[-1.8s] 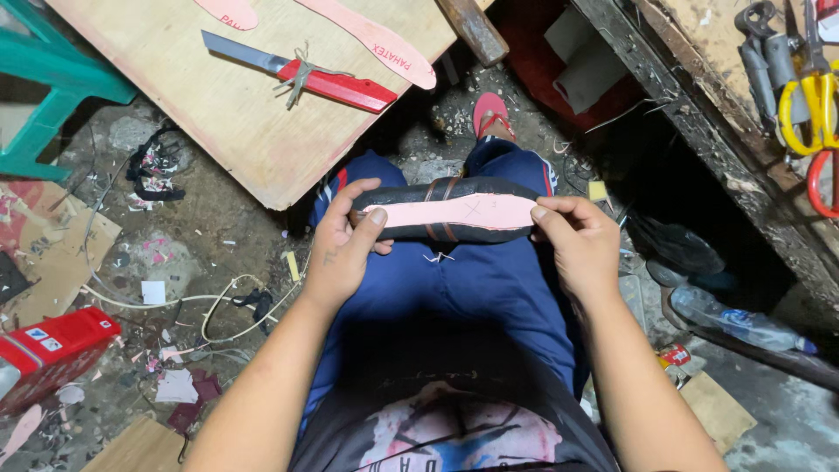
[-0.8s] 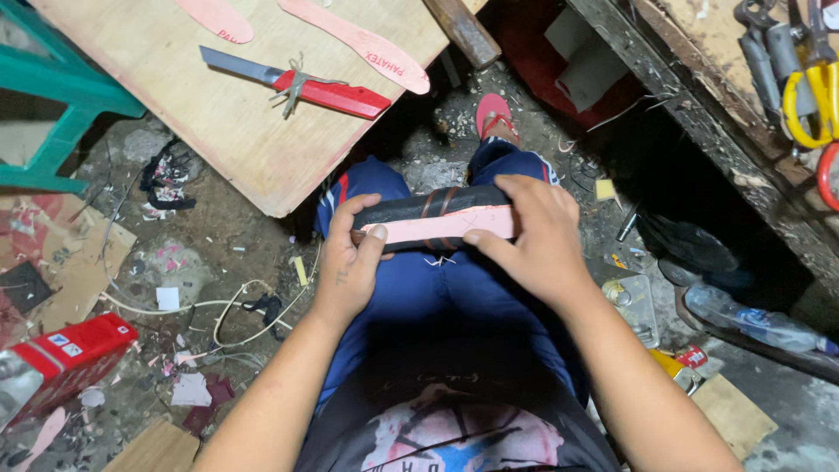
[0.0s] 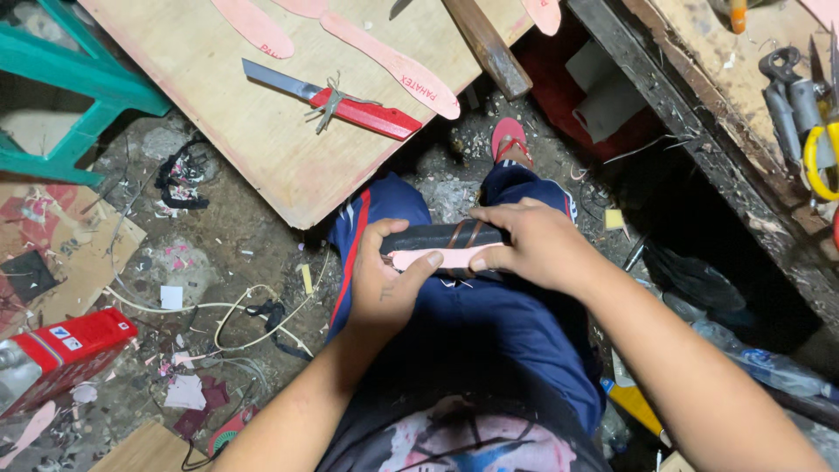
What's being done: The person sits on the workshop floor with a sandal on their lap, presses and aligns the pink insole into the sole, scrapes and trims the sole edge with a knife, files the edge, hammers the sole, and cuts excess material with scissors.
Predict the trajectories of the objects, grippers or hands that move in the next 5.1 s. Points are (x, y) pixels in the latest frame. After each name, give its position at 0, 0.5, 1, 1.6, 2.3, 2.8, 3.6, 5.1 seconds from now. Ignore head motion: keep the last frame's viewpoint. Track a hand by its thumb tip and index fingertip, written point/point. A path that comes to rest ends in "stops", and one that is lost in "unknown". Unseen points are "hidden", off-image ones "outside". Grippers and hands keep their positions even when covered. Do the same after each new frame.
black shoe with pink insole board: (454, 248) (465, 238) (448, 223) (447, 223) (451, 228) (416, 282) (411, 270) (484, 239)
yellow-handled scissors: (825, 128) (825, 128) (825, 128) (825, 128) (825, 128) (825, 128) hidden (479, 303)
left hand: (434, 257)/(405, 223) (409, 254)/(384, 223) (397, 261)/(380, 227) (396, 259)/(377, 227) (395, 276)/(383, 253) (357, 224)/(436, 209) (322, 207)/(391, 194) (391, 197)/(439, 169)
right hand: (464, 269)/(467, 215) (538, 271)/(553, 202) (474, 236)/(533, 155) (491, 217)/(524, 160) (499, 230)/(524, 151) (462, 257)/(462, 178) (767, 173)/(801, 135) (506, 308)/(451, 311)

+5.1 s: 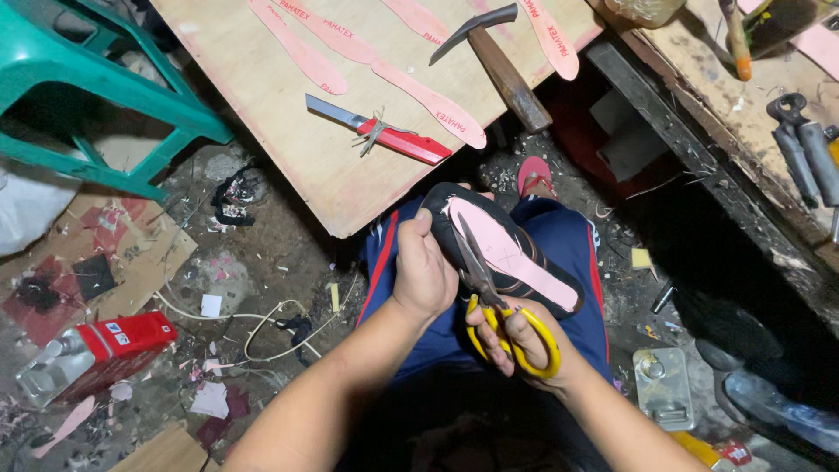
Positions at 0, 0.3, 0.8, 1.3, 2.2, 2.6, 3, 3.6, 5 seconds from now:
black shoe with pink insole board: (503, 253) (506, 248) (494, 303) (502, 298) (326, 153) (315, 151) (320, 154) (357, 156) (413, 187)
yellow-handled scissors: (496, 305) (505, 307) (621, 309) (558, 318) (488, 375) (476, 352) (473, 345) (479, 347) (559, 279)
left hand: (421, 210)/(465, 189) (427, 208)/(470, 188) (437, 239)/(468, 262) (482, 283)/(516, 290) (256, 173)/(361, 123) (258, 186)/(364, 120) (261, 191)/(371, 123) (292, 180)/(397, 130) (362, 196)/(446, 170)
right hand: (521, 317)/(470, 323) (516, 309)/(480, 318) (582, 317)/(595, 304) (528, 333)/(548, 298) (494, 405)/(461, 354) (466, 365)/(450, 331) (459, 354)/(451, 340) (454, 361)/(468, 370) (493, 314)/(525, 269)

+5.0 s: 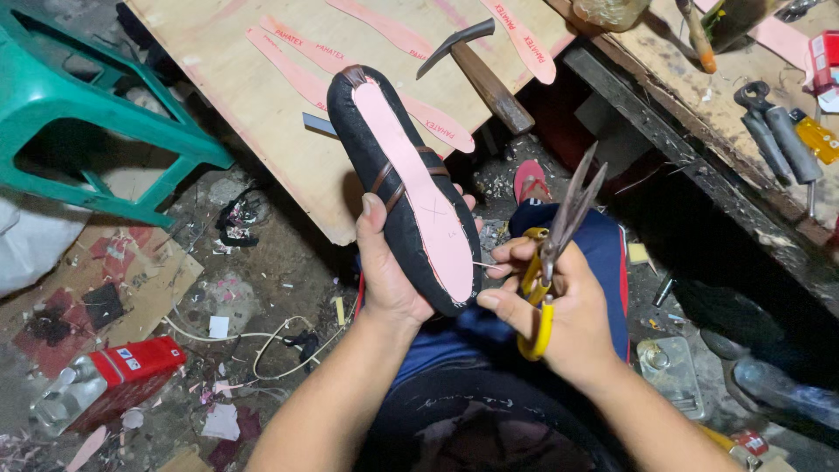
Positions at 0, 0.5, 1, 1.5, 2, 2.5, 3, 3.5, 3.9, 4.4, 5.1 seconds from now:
black shoe with pink insole board: (406, 187) (382, 189) (503, 246) (480, 261) (487, 256) (494, 260) (495, 257) (491, 256) (490, 256) (487, 256) (491, 247)
yellow-handled scissors: (548, 262) (625, 207) (812, 130) (819, 133) stops
hammer with wooden handle: (484, 79) (484, 79) (484, 79) (479, 70) (601, 248) (612, 291) (716, 312) (580, 272) (541, 275) (524, 282) (514, 287)
left hand: (359, 197)/(436, 171) (374, 235)/(397, 172) (494, 269)/(487, 218) (442, 294)/(430, 241) (462, 292)/(462, 237) (463, 294)/(464, 242) (465, 291)/(468, 237) (467, 292)/(469, 236) (459, 258)/(451, 234) (453, 252)/(447, 239) (446, 252)/(445, 234)
right hand: (490, 303)/(517, 258) (611, 228)/(648, 205) (818, 129)/outside (481, 111)/(506, 96) (594, 282)/(613, 238) (610, 327)/(634, 286) (676, 335)/(726, 303) (572, 317)/(596, 272) (549, 320)/(562, 268) (527, 319)/(547, 305) (514, 318)/(534, 303)

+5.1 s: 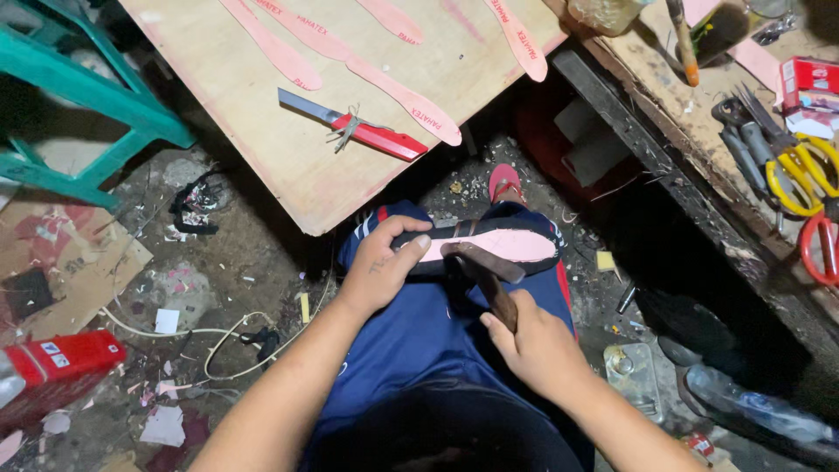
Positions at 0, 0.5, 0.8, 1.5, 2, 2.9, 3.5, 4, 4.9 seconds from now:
black shoe with pink insole board: (473, 245) (468, 249) (465, 264) (481, 273) (479, 288) (447, 307) (447, 312) stops
hammer with wooden handle: (492, 288) (494, 293) (497, 226) (488, 92) stops
red-handled knife: (353, 126) (353, 126) (353, 126) (353, 126) (436, 135) (507, 348) (499, 350) (498, 361) (503, 376)
left hand: (426, 249)/(425, 229) (433, 283)/(425, 231) (437, 293)/(425, 250) (476, 284)/(465, 261) (493, 272)/(510, 245) (402, 254)/(433, 249) (404, 258)/(440, 261) (402, 262)/(440, 265) (404, 263)/(439, 271)
right hand: (493, 320)/(514, 305) (464, 317)/(477, 294) (491, 272)/(506, 250) (415, 106)/(423, 69) (422, 124)/(411, 78) (501, 352)/(491, 319) (498, 358)/(482, 323) (490, 366)/(478, 330) (498, 386)/(483, 347)

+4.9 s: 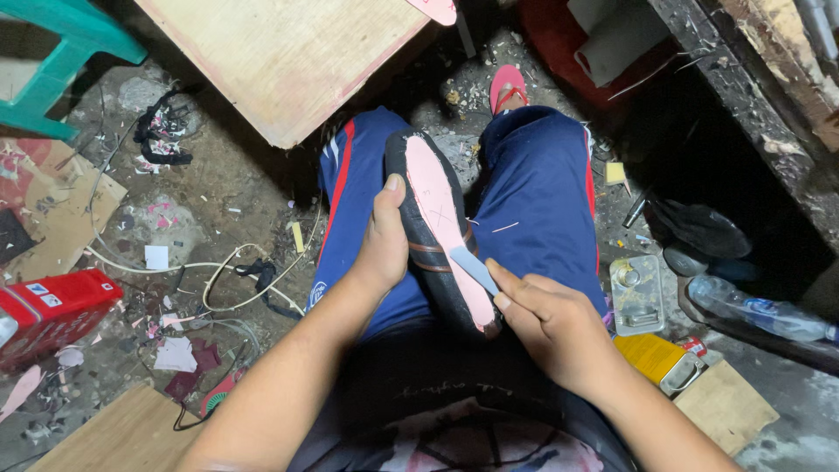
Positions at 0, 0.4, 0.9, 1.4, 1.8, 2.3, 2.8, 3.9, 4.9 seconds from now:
black shoe with pink insole board: (442, 236) (443, 235) (443, 235) (443, 235) (443, 235) (442, 234) (451, 215) (423, 209) (424, 206)
red-handled knife: (506, 295) (509, 293) (510, 295) (506, 297) (513, 307) (514, 312) (577, 257) (512, 266) (502, 256)
left hand: (393, 179)/(434, 187) (392, 177)/(434, 181) (393, 177)/(433, 183) (395, 179)/(436, 187) (394, 180)/(432, 186) (392, 179)/(431, 186) (432, 208)/(424, 162) (390, 175)/(386, 156) (388, 175)/(392, 161)
right hand: (501, 306)/(485, 266) (509, 300)/(499, 260) (504, 305)/(490, 265) (505, 310)/(493, 269) (514, 322)/(498, 278) (520, 328)/(506, 285) (549, 290)/(574, 221) (513, 288)/(502, 257) (500, 274)/(491, 244)

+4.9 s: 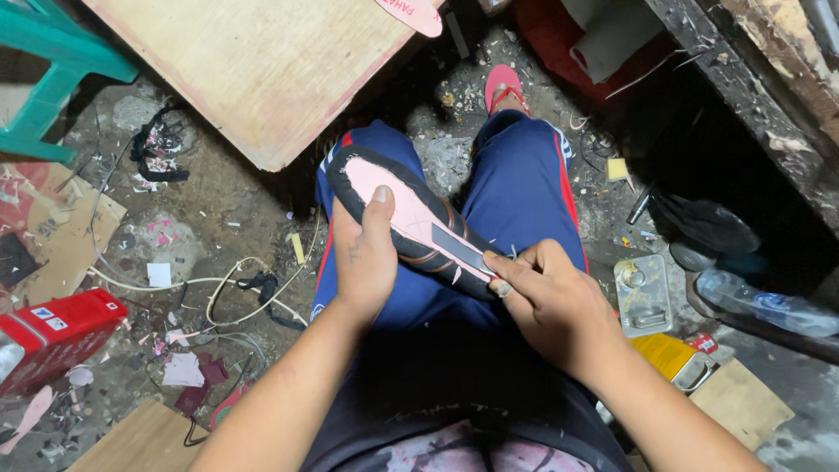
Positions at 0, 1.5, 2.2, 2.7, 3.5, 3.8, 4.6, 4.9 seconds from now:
black shoe with pink insole board: (418, 223) (420, 226) (440, 235) (426, 248) (464, 248) (465, 246) (473, 252) (473, 251)
red-handled knife: (499, 271) (529, 292) (546, 233) (538, 229) (522, 194) (519, 193) (527, 203) (534, 211)
left hand: (380, 193)/(384, 178) (379, 198)/(377, 174) (427, 218)/(402, 181) (406, 217)/(431, 160) (419, 161)/(488, 149) (420, 159)/(488, 149) (439, 179)/(501, 160) (438, 170)/(505, 162)
right hand: (499, 290)/(488, 260) (536, 311)/(527, 280) (519, 239)/(538, 220) (538, 246)/(526, 225) (521, 203)/(524, 200) (517, 201)/(520, 195) (528, 213)/(528, 202) (529, 221)/(530, 207)

